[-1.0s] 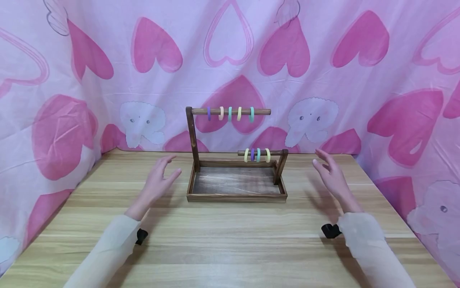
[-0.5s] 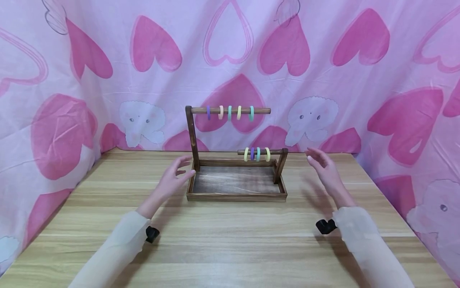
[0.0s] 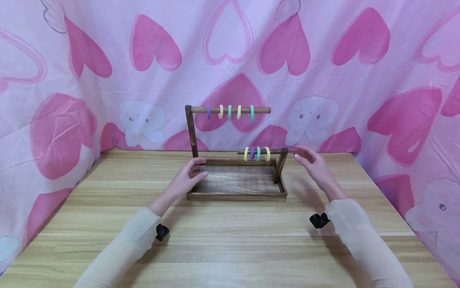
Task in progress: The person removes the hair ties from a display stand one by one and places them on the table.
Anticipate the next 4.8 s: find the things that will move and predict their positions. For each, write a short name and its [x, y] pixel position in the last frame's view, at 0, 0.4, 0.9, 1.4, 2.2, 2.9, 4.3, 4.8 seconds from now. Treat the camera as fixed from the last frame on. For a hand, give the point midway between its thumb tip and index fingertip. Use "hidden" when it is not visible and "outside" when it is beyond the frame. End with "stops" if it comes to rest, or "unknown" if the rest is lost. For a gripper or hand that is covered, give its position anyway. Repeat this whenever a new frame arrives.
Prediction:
yellow hair tie: [247, 154] [247, 154] [247, 154] [247, 154] [247, 154] [246, 151] [239, 152] [230, 153]
left hand: [206, 167] [216, 164] [228, 157] [237, 154] [248, 151] [249, 151] [242, 152] [233, 153]
right hand: [297, 151] [294, 150] [290, 150] stops

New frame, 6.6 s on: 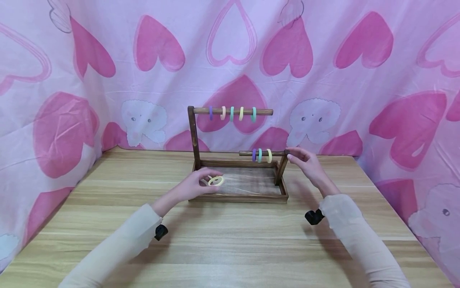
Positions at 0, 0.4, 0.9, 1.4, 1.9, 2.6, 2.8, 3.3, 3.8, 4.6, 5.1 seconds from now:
yellow hair tie: [216, 181] [209, 187] [200, 198] [194, 207] [183, 208] [172, 207] [169, 208] [160, 207] [152, 208] stops
left hand: [220, 183] [213, 190] [204, 202] [198, 211] [188, 213] [175, 211] [172, 212] [164, 211] [154, 211] [163, 200] [186, 190]

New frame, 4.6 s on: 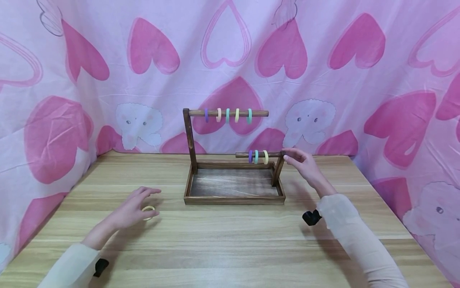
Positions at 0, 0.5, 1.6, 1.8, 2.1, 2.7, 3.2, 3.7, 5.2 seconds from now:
left hand: [159, 204] [182, 193] [218, 191] [221, 189] [225, 185] [230, 174] [234, 160] [241, 157] [253, 153]

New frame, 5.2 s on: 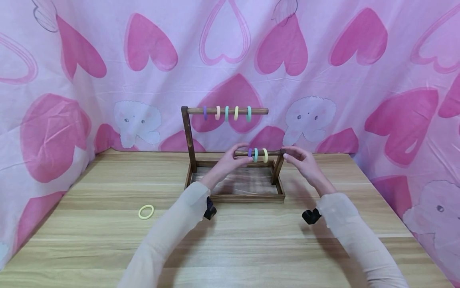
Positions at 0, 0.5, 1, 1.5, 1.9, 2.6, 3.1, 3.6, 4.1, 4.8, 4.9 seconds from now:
purple hair tie: [249, 153] [250, 152] [249, 151] [246, 151] [244, 151] [231, 149] [227, 150] [223, 153] [220, 161] [217, 175] [217, 177]
left hand: [252, 152] [252, 150] [253, 151] [249, 150] [246, 151] [232, 149] [229, 149] [225, 154] [221, 161] [219, 176] [218, 178]

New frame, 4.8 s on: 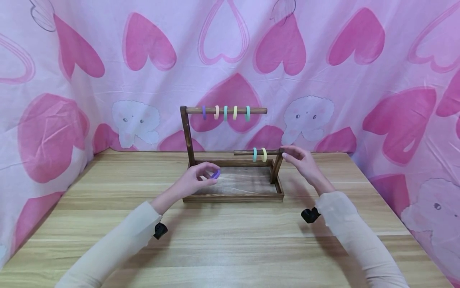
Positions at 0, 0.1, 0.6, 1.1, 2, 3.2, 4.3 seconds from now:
purple hair tie: [216, 174] [216, 177] [213, 186] [210, 198] [196, 211] [175, 213] [175, 214]
left hand: [218, 176] [217, 178] [218, 187] [214, 201] [201, 215] [179, 217] [184, 209]

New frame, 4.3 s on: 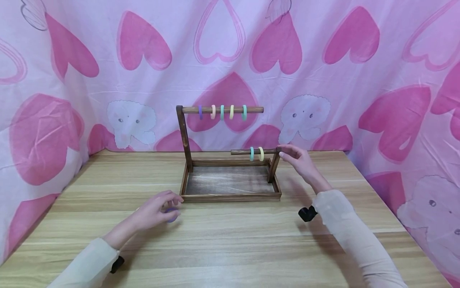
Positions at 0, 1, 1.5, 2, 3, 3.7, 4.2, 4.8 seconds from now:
left hand: [181, 210] [219, 199] [233, 189] [239, 173] [250, 153] [256, 150] [256, 153] [256, 154]

